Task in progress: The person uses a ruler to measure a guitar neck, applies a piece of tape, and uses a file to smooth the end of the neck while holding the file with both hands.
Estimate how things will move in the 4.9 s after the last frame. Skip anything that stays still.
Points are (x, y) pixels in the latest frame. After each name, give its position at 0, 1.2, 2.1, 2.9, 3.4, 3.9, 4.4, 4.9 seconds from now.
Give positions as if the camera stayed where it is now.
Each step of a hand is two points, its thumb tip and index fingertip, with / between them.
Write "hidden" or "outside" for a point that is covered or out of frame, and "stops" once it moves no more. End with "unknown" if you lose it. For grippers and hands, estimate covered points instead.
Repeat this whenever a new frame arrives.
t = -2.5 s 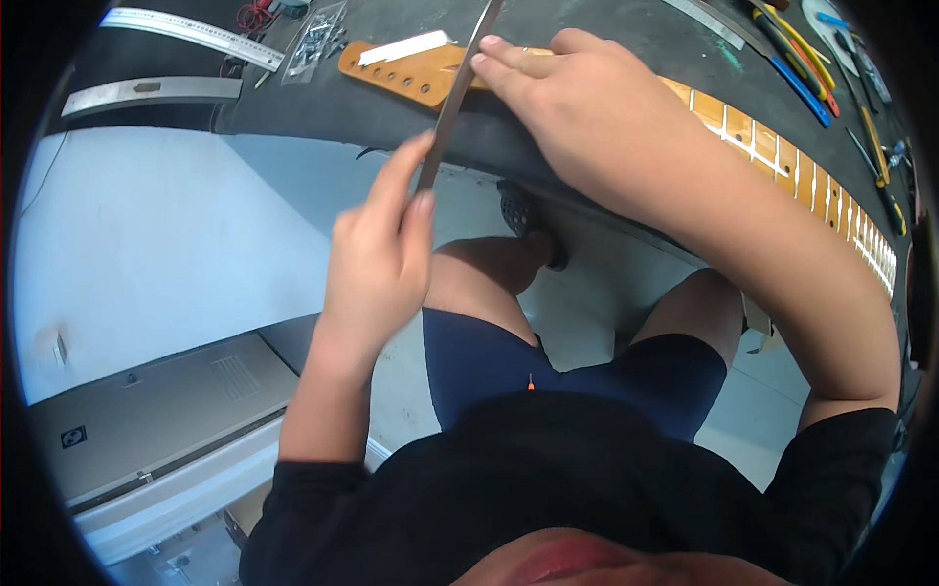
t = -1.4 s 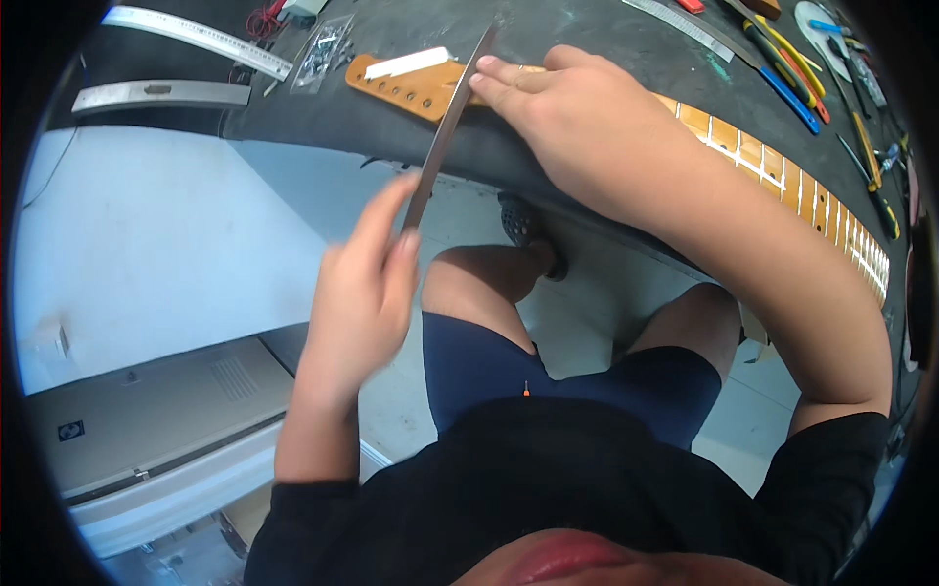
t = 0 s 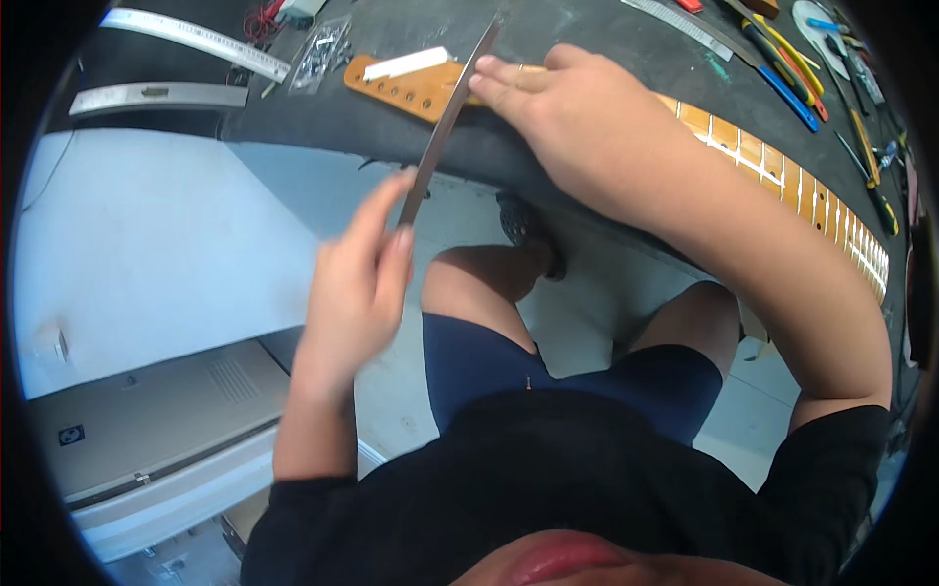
metal file with black handle: (425, 168) (397, 211) (314, 50) (318, 47) (324, 44) (326, 50) (407, 168) (419, 196)
left hand: (405, 235)/(407, 180) (373, 290)/(366, 234) (307, 77)/(309, 36) (319, 73)/(312, 37) (330, 69)/(320, 34) (329, 75)/(315, 37) (386, 244)/(387, 178) (403, 273)/(408, 211)
right hand: (534, 112)/(484, 67) (541, 114)/(483, 71) (575, 142)/(508, 82) (562, 141)/(486, 71) (528, 273)/(505, 254) (556, 153)/(487, 82) (553, 113)/(497, 74) (546, 111)/(481, 81)

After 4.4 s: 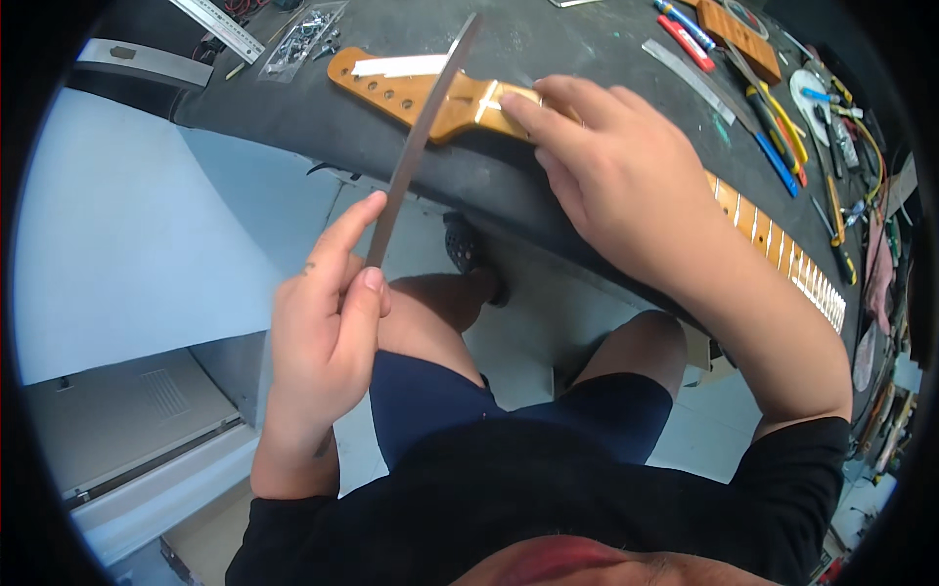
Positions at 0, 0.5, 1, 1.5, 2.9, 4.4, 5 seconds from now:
metal file with black handle: (398, 188) (405, 221) (415, 244) (437, 218) (422, 184) (404, 203) (376, 241)
left hand: (364, 272)/(373, 196) (381, 307)/(387, 236) (388, 318)/(396, 250) (431, 309)/(420, 243) (407, 274)/(401, 211) (380, 296)/(382, 233) (339, 326)/(352, 260)
right hand: (564, 155)/(517, 103) (555, 150)/(497, 106) (557, 160)/(510, 108) (554, 164)/(510, 108) (555, 153)/(522, 113) (557, 162)/(529, 117) (556, 156)/(527, 105)

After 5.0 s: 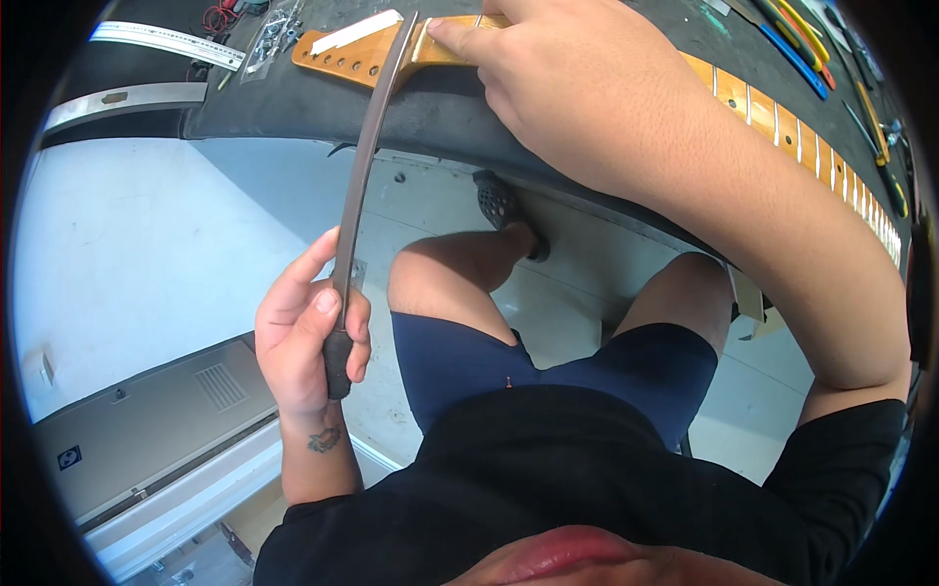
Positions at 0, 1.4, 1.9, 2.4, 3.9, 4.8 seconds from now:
metal file with black handle: (354, 202) (336, 114) (344, 189) (350, 129) (357, 178) (378, 150)
left hand: (324, 290)/(335, 225) (291, 209)/(309, 137) (319, 308)/(334, 219) (305, 211)/(323, 145) (337, 241)/(345, 178) (351, 230)/(359, 170)
right hand: (508, 73)/(474, 32) (504, 71)/(441, 22) (502, 78)/(482, 39) (499, 64)/(451, 14) (472, 74)/(440, 22) (487, 67)/(460, 16)

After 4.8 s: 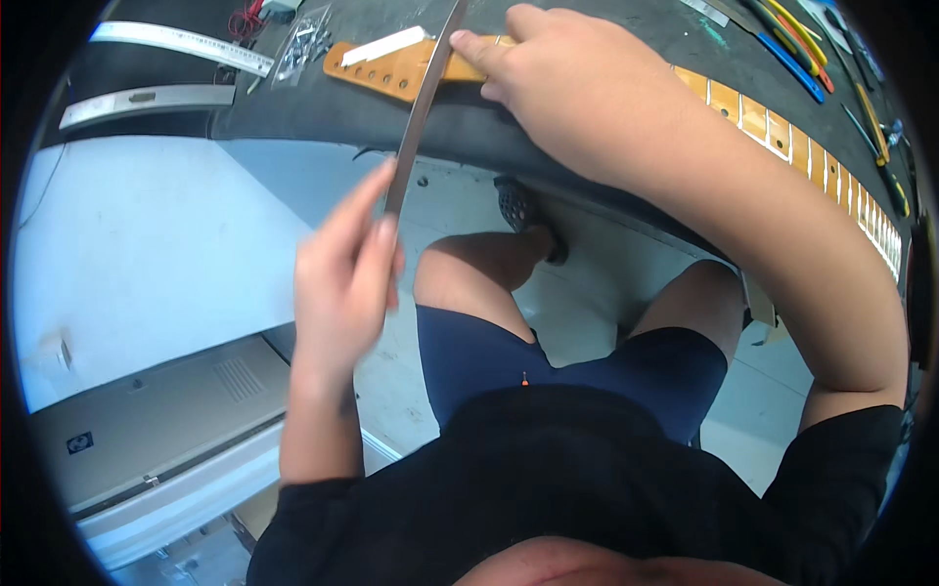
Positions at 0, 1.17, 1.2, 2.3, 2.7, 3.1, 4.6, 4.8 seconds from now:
metal file with black handle: (406, 155) (411, 140) (418, 119) (410, 121) (400, 163) (382, 180) (408, 127) (406, 133)
left hand: (381, 228)/(388, 174) (389, 221)/(393, 159) (392, 213)/(395, 152) (388, 205)/(395, 148) (385, 214)/(390, 157) (373, 238)/(376, 181) (385, 210)/(390, 151) (391, 203)/(392, 144)
right hand: (504, 82)/(478, 34) (508, 81)/(481, 36) (511, 81)/(481, 36) (508, 77)/(484, 37) (506, 86)/(482, 47) (497, 90)/(488, 58) (509, 81)/(499, 50) (501, 84)/(491, 54)

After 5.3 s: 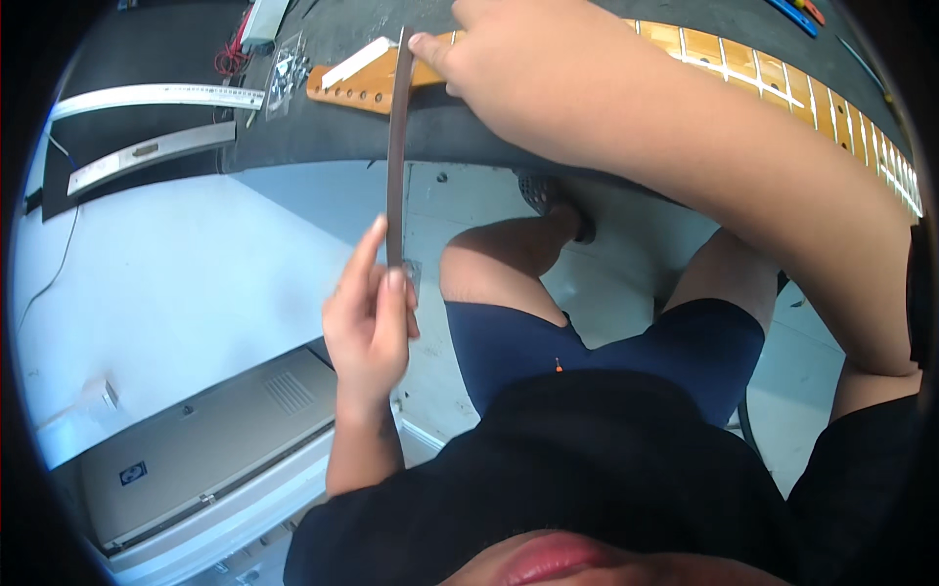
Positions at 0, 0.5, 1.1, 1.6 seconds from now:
metal file with black handle: (396, 198) (404, 133) (397, 125) (383, 219)
left hand: (392, 253)/(381, 199) (397, 211)/(386, 158) (401, 210)/(388, 156) (380, 262)/(372, 204)

